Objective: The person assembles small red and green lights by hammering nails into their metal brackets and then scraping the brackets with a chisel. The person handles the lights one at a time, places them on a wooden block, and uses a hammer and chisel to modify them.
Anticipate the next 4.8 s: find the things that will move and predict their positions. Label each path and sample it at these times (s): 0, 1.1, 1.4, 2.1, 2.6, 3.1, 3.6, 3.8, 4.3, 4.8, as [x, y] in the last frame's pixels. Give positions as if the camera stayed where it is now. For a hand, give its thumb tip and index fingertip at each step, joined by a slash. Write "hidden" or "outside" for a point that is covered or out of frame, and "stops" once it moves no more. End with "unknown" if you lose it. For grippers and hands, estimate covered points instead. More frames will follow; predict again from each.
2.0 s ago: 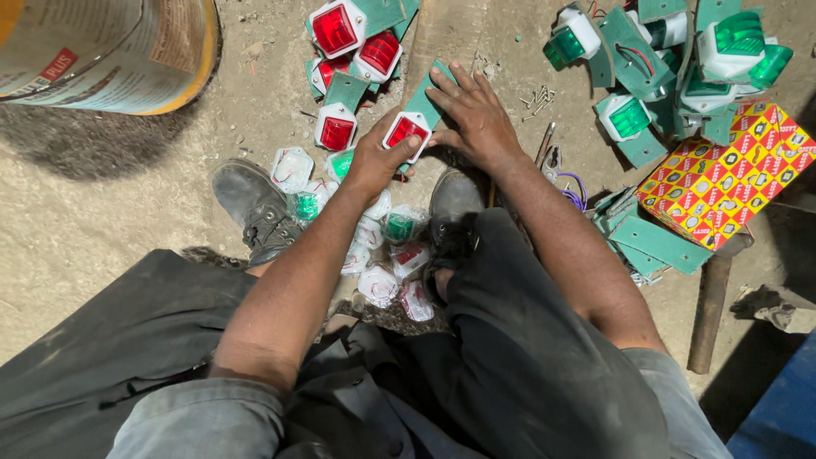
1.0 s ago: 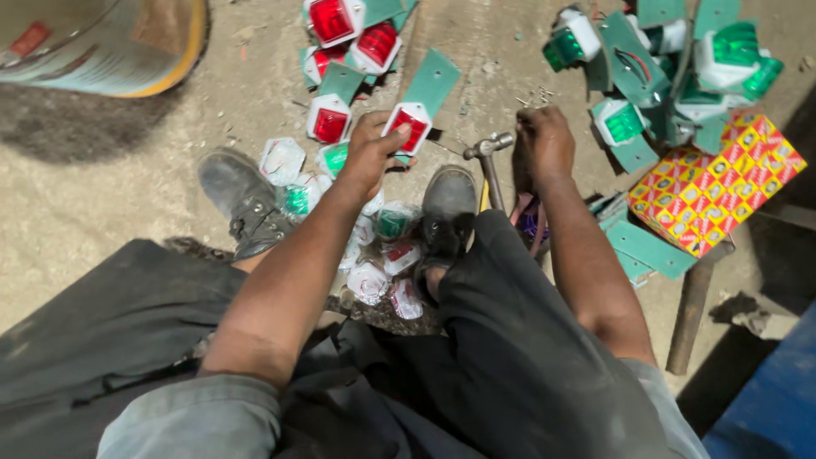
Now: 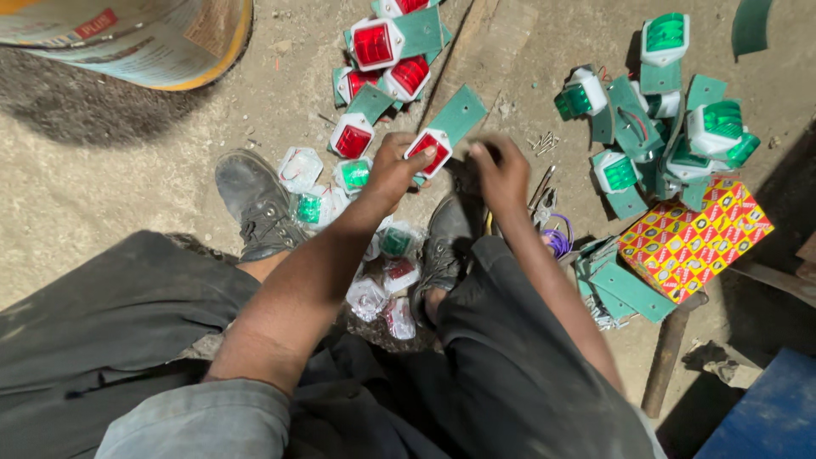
red light on green bracket: [441, 135] [443, 135] [441, 133] [441, 136] [441, 135] [437, 136] [439, 133] [436, 129] [453, 124] [477, 86]
small ball-peen hammer: [469, 176] [517, 146] [466, 146] [494, 161] [454, 154] [508, 168] [537, 239] stops
yellow-shafted screwdriver with green handle: [488, 223] [488, 223] [488, 223] [488, 223] [488, 223] [488, 223] [488, 223] [488, 223] [488, 223] [523, 227]
left hand: [432, 150]/[418, 139] [432, 150]/[418, 141] [430, 148]/[418, 140] [431, 150]/[419, 142] [432, 149]/[420, 140] [428, 148]/[416, 140] [429, 146]/[418, 135] [427, 147]/[415, 133] [443, 141]/[444, 126] [472, 146]/[479, 78]
right hand: [475, 154]/[480, 143] [508, 188]/[514, 163] [477, 174]/[482, 151] [489, 180]/[498, 148] [478, 171]/[486, 139] [506, 196]/[516, 168] [477, 260]/[486, 240] [494, 277]/[503, 258] [530, 317]/[534, 300] [634, 355]/[637, 330]

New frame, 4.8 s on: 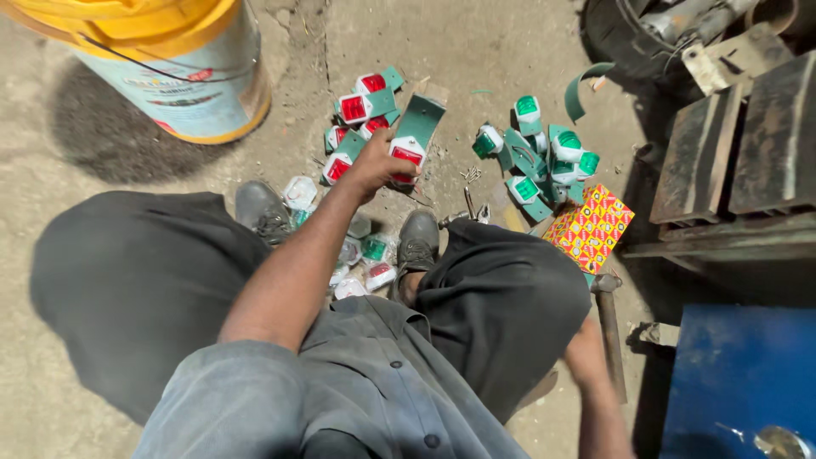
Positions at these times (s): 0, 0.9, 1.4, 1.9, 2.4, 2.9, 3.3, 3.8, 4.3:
red light on green bracket: [413, 140] outside outside outside outside [391, 7] [381, 20] [374, 11] [376, 12]
yellow-shafted screwdriver with green handle: [452, 205] [511, 117] [484, 97] [461, 119] [465, 118] [467, 118] [432, 149] [431, 148] [439, 141]
left hand: [416, 169]/[414, 140] [412, 8]/outside outside [388, 32]/outside [388, 43]/outside [384, 57]/outside [380, 52]/[357, 4] [364, 57]/[346, 3] [371, 50]/[348, 7]
right hand: [555, 312]/[554, 300] [544, 212]/[569, 173] [517, 191]/[539, 153] [493, 194]/[508, 160] [504, 195]/[508, 155] [509, 190]/[508, 155] [464, 196]/[461, 189] [463, 187]/[455, 186] [474, 186]/[465, 195]

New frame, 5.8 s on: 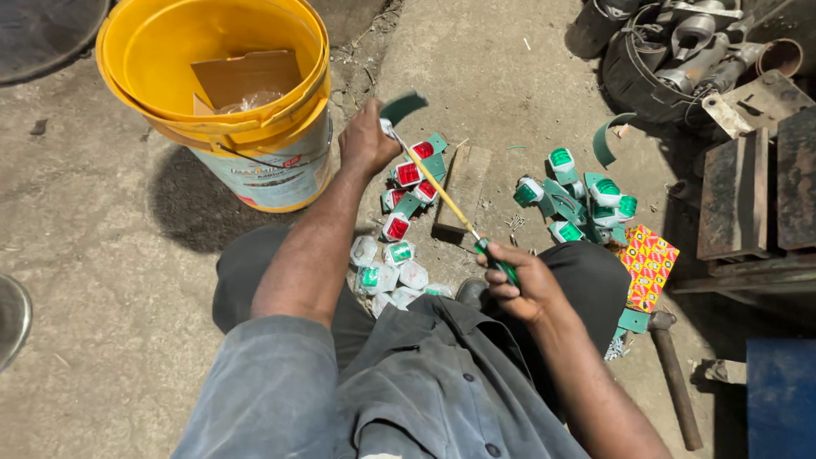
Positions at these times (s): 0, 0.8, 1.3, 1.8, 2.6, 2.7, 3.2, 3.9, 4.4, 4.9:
red light on green bracket: [400, 112] [401, 122] [404, 125] [401, 130] [384, 167] [385, 170] [395, 187] [438, 226] stops
yellow-shafted screwdriver with green handle: [456, 210] [455, 210] [456, 209] [453, 209] [442, 249] [443, 247] [447, 260] [465, 263] [451, 261] [456, 259]
left hand: [393, 142]/[380, 109] [393, 152]/[378, 120] [398, 155]/[389, 114] [393, 156]/[390, 116] [396, 189]/[376, 159] [397, 192]/[376, 162] [399, 209]/[386, 176] [438, 252]/[432, 212] [431, 254]/[425, 215] [432, 245]/[431, 216]
right hand: [492, 246]/[479, 239] [479, 253]/[480, 230] [480, 250]/[482, 227] [476, 255]/[474, 231] [471, 276]/[462, 265] [475, 274]/[466, 264] [474, 283]/[468, 274] [486, 291]/[491, 279] [478, 298]/[467, 276] [473, 278]/[473, 272]

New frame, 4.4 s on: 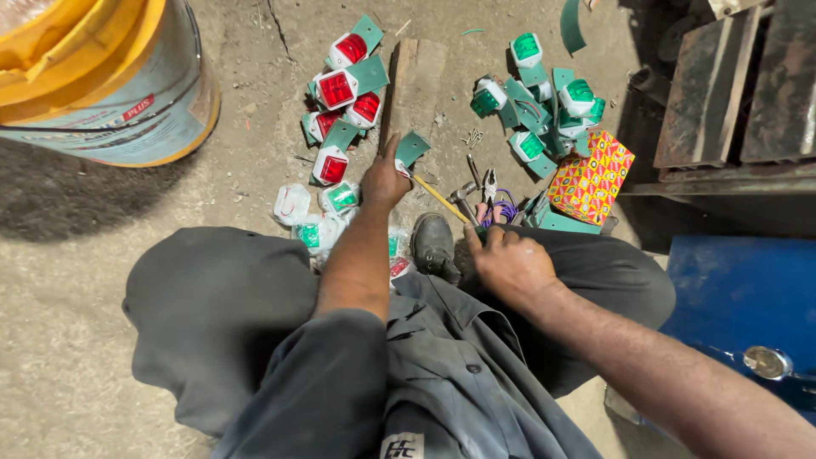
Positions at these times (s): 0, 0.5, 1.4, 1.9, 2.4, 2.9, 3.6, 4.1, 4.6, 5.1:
red light on green bracket: [409, 152] [415, 148] [424, 155] [424, 155] [421, 158] [420, 152] [423, 157] stops
yellow-shafted screwdriver with green handle: [453, 210] [454, 202] [470, 221] [476, 221] [475, 221] [472, 210] [473, 208] [475, 212] stops
left hand: [407, 179]/[395, 131] [406, 167]/[402, 130] [415, 175]/[412, 135] [413, 174]/[411, 136] [417, 172]/[405, 146] [419, 168]/[404, 143] [421, 175]/[406, 146] [423, 174]/[409, 144] [422, 175]/[409, 147] [424, 183]/[412, 148]
right hand: [491, 254]/[474, 226] [479, 226]/[476, 216] [492, 238]/[482, 226] [493, 237]/[492, 220] [491, 234]/[486, 224] [498, 235]/[493, 221] [499, 229]/[492, 217] [496, 232]/[498, 217] [499, 234]/[497, 219] [504, 225]/[497, 222]

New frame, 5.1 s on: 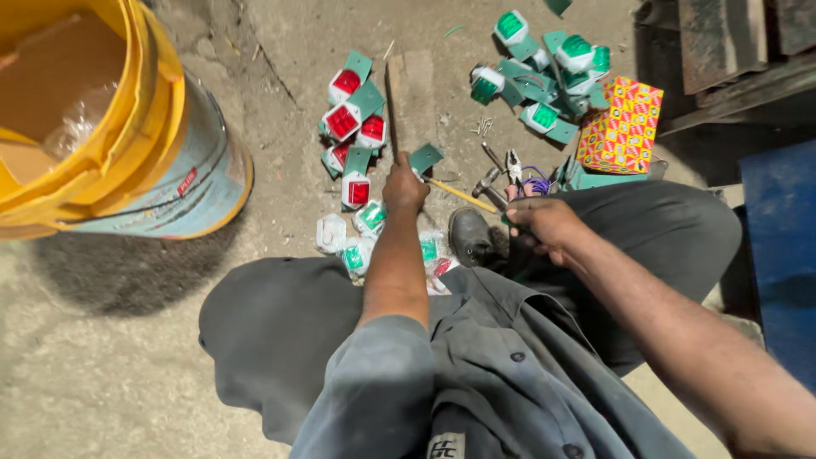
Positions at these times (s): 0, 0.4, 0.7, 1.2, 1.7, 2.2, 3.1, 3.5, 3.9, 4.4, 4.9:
red light on green bracket: [422, 162] [389, 152] [427, 134] [466, 155] [463, 149] [465, 152] [453, 150] [402, 178] [398, 169] stops
yellow-shafted screwdriver with green handle: [482, 205] [496, 157] [488, 103] [513, 53] [542, 57] [502, 63] [560, 87] [484, 138] [466, 193] [452, 203] [452, 202]
left hand: [425, 186]/[405, 156] [406, 148]/[399, 146] [424, 129]/[423, 126] [415, 136]/[383, 90] [459, 127]/[468, 116] [448, 121]/[474, 129] [436, 127]/[448, 116] [422, 175]/[396, 162] [414, 179]/[387, 172] stops
right hand: [507, 212]/[501, 209] [513, 201]/[513, 192] [471, 163]/[479, 152] [498, 137]/[515, 115] [513, 131]/[516, 114] [490, 142]/[497, 124] [488, 156]/[506, 139] [481, 186]/[486, 181] [503, 228]/[509, 204] [486, 234]/[490, 211] [487, 235]/[490, 213]

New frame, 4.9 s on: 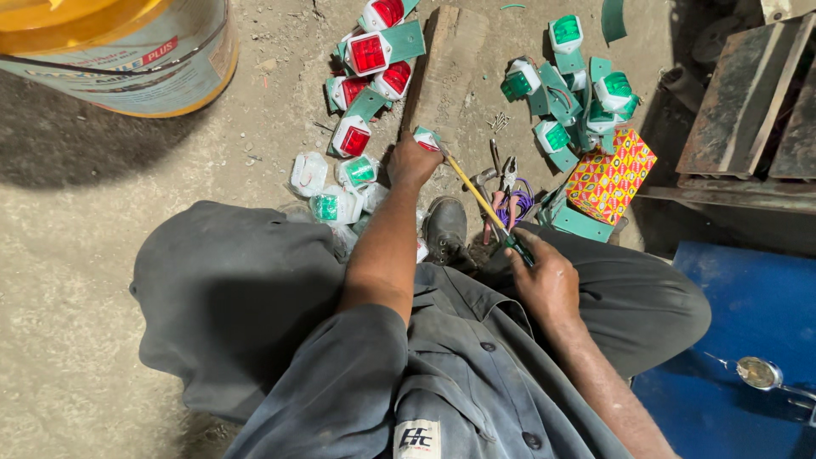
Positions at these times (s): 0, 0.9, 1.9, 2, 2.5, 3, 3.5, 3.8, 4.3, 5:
yellow-shafted screwdriver with green handle: [485, 204] [493, 195] [501, 188] [497, 206] [496, 213] [499, 202] [506, 202] [502, 198] [499, 204] [506, 211]
left hand: [444, 155]/[412, 141] [433, 153]/[415, 137] [430, 151]/[417, 135] [430, 150]/[417, 134] [429, 153]/[416, 136] [428, 151]/[414, 136] [428, 152]/[414, 137] [426, 147]/[413, 133] stops
right hand: [508, 252]/[518, 230] [531, 240]/[529, 213] [537, 228]/[540, 218] [528, 233]/[527, 232] [527, 236]/[530, 231] [525, 240]/[522, 217] [528, 240]/[526, 216] [532, 240]/[533, 211] [528, 236]/[531, 210] [535, 228]/[526, 214]

